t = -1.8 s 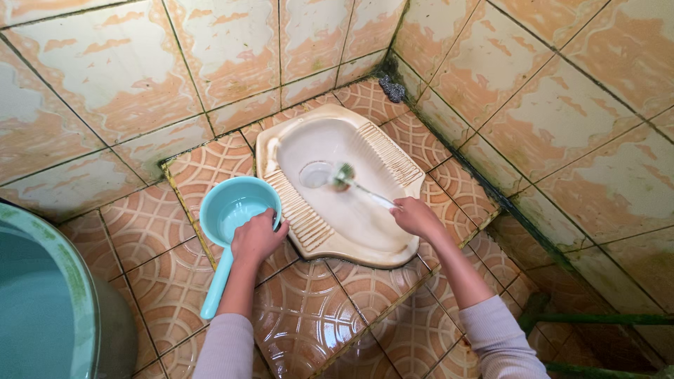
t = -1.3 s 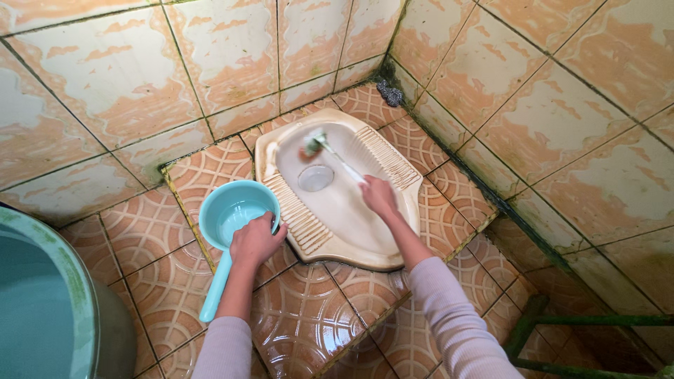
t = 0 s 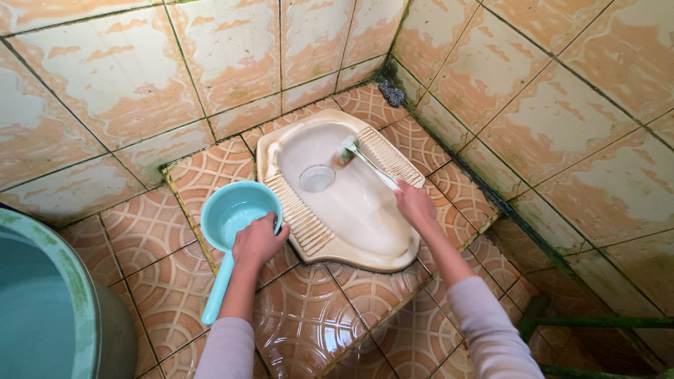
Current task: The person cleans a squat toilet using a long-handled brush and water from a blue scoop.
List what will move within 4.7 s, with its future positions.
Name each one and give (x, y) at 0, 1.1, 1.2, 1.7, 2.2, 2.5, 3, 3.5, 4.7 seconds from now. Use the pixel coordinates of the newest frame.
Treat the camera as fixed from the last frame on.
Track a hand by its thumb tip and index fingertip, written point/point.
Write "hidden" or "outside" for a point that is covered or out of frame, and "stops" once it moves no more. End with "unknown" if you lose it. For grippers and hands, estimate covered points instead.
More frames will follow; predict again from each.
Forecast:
long-handled white toilet brush with green and orange bristles: (369, 164) (360, 158) (368, 167) (340, 196) (347, 190) (335, 200) (332, 195) (341, 189) (378, 171)
right hand: (397, 191)/(399, 181) (383, 189)/(386, 183) (394, 199)/(396, 191) (377, 225)/(374, 232) (379, 215)/(380, 211) (368, 224)/(364, 224) (365, 218)/(361, 221) (371, 213)/(369, 217) (403, 198)/(403, 184)

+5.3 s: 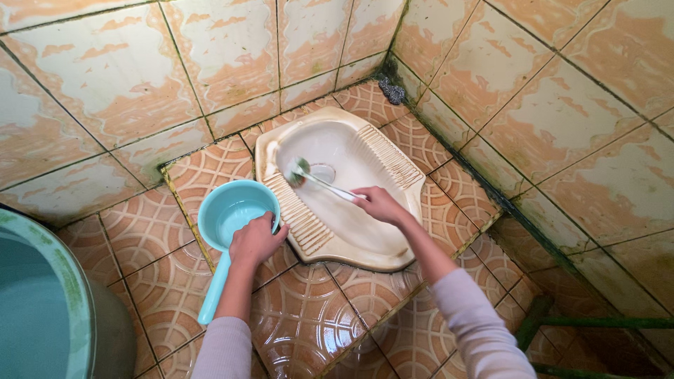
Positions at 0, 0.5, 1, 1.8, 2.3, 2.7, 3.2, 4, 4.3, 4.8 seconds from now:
long-handled white toilet brush with green and orange bristles: (321, 184) (329, 195) (371, 166) (325, 161) (379, 184) (334, 153) (321, 181) (355, 193) (336, 163) (325, 195)
right hand: (353, 201)/(350, 193) (360, 214)/(356, 202) (395, 200)/(397, 185) (340, 189)/(342, 184) (406, 209)/(408, 206) (352, 184)/(354, 169) (349, 203)/(346, 189) (389, 215)/(390, 208) (350, 191)/(350, 186) (353, 215)/(345, 215)

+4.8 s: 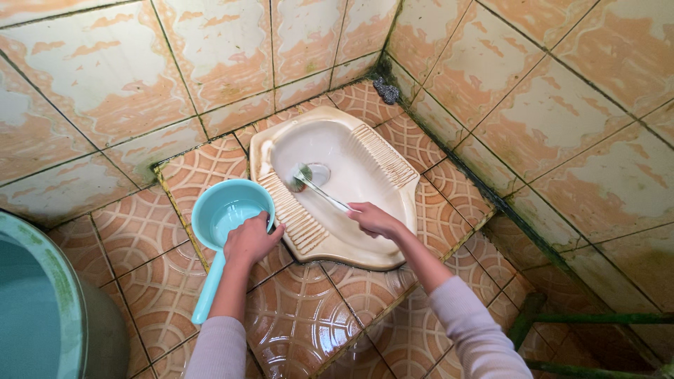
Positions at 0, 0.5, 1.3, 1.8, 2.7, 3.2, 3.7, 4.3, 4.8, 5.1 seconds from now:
long-handled white toilet brush with green and orange bristles: (321, 194) (373, 173) (350, 192) (370, 178) (336, 200) (362, 185) (367, 176) (365, 181) (342, 190) (351, 194)
right hand: (349, 213)/(341, 213) (399, 203)/(402, 189) (376, 218)/(379, 206) (391, 209)/(394, 198) (367, 228)/(367, 215) (387, 210)/(390, 197) (390, 214)/(395, 206) (384, 216)/(388, 209) (372, 221)/(371, 214) (381, 221)/(382, 212)

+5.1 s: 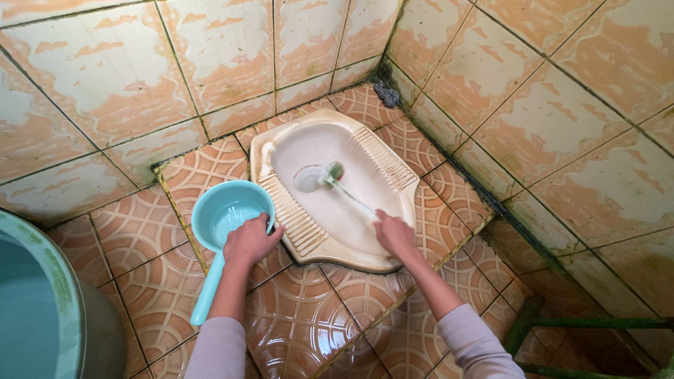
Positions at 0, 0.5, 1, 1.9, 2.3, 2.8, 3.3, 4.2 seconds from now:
long-handled white toilet brush with green and orange bristles: (350, 196) (362, 188) (349, 193) (358, 187) (345, 184) (346, 195) (352, 197) (330, 210)
right hand: (380, 223)/(381, 214) (389, 218)/(392, 207) (373, 217)/(371, 228) (383, 216)/(390, 209) (372, 212)/(374, 223) (376, 225)/(383, 234) (380, 219)/(378, 211) (363, 228)/(366, 220)

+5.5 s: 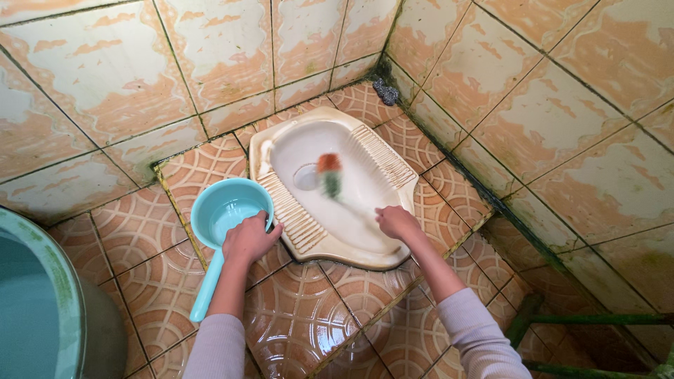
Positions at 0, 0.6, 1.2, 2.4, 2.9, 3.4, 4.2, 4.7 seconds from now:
long-handled white toilet brush with green and orange bristles: (348, 205) (325, 210) (346, 206) (333, 212) (347, 198) (355, 194) (352, 199) (334, 210)
right hand: (371, 220)/(367, 213) (359, 223)/(356, 218) (374, 213)/(375, 216) (369, 219)/(372, 229) (376, 218)/(378, 230) (384, 218)/(386, 221) (387, 213)/(388, 215) (369, 224)/(373, 233)

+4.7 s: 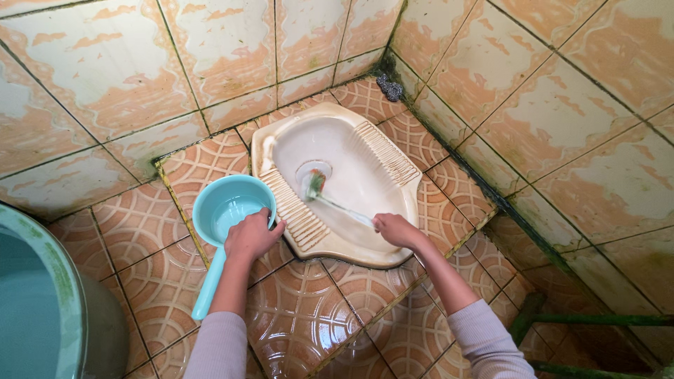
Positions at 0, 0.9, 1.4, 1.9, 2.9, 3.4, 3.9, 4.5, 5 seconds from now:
long-handled white toilet brush with green and orange bristles: (337, 206) (364, 192) (348, 217) (358, 198) (341, 206) (349, 180) (361, 180) (337, 198) (344, 174)
right hand: (372, 220)/(375, 229) (395, 212)/(396, 218) (388, 225)/(394, 236) (393, 219)/(396, 231) (378, 224)/(381, 235) (383, 204)/(383, 217) (391, 207)/(396, 219) (370, 217)/(371, 229) (377, 204)/(375, 217)

